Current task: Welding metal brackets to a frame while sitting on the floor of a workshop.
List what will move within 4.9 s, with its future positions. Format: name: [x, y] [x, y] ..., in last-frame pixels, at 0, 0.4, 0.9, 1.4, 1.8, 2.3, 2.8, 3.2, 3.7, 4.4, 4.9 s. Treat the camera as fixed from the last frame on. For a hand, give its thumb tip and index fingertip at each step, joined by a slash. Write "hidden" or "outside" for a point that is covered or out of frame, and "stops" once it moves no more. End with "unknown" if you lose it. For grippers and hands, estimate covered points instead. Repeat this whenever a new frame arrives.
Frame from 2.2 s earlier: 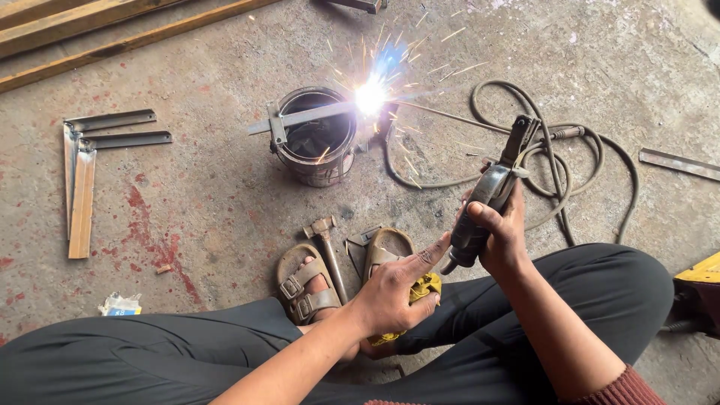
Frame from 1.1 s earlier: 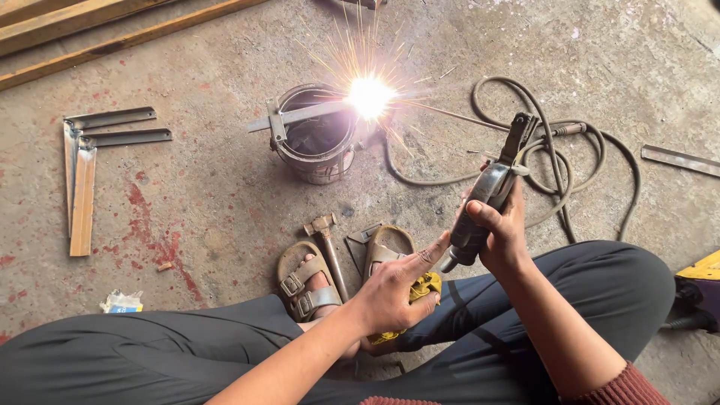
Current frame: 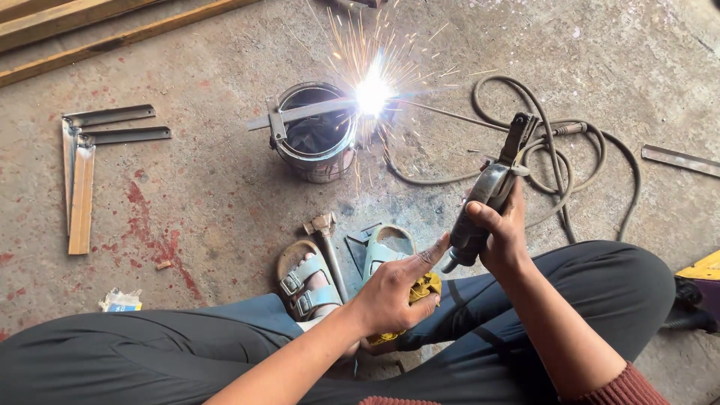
welding electrode holder with rod: [493, 189] [494, 187] [453, 195] [325, 217] [319, 216] [313, 227] [312, 227] [312, 228] [311, 228] [314, 220] [310, 217]
yellow cloth: [420, 292] [418, 291] [391, 301] [412, 302] [418, 297] [434, 302] [435, 303] [436, 303] [434, 302] [426, 296] [427, 295]
left hand: [433, 303]/[447, 230] [431, 298]/[442, 226] [423, 264]/[426, 226] [415, 259]/[404, 217] [420, 261]/[409, 225] [393, 297]/[385, 270] [395, 304]/[387, 279] [395, 305]/[387, 282] [386, 300]/[379, 280] [379, 296]/[373, 278] [377, 291]/[372, 275]
right hand: [473, 208]/[486, 170] [470, 207]/[489, 174] [427, 232]/[455, 184] [358, 251]/[337, 195] [340, 251]/[327, 195] [342, 256]/[317, 202] [338, 258]/[316, 204] [342, 261]/[318, 206] [338, 264]/[318, 205] [344, 248]/[322, 198] [336, 251]/[317, 196]

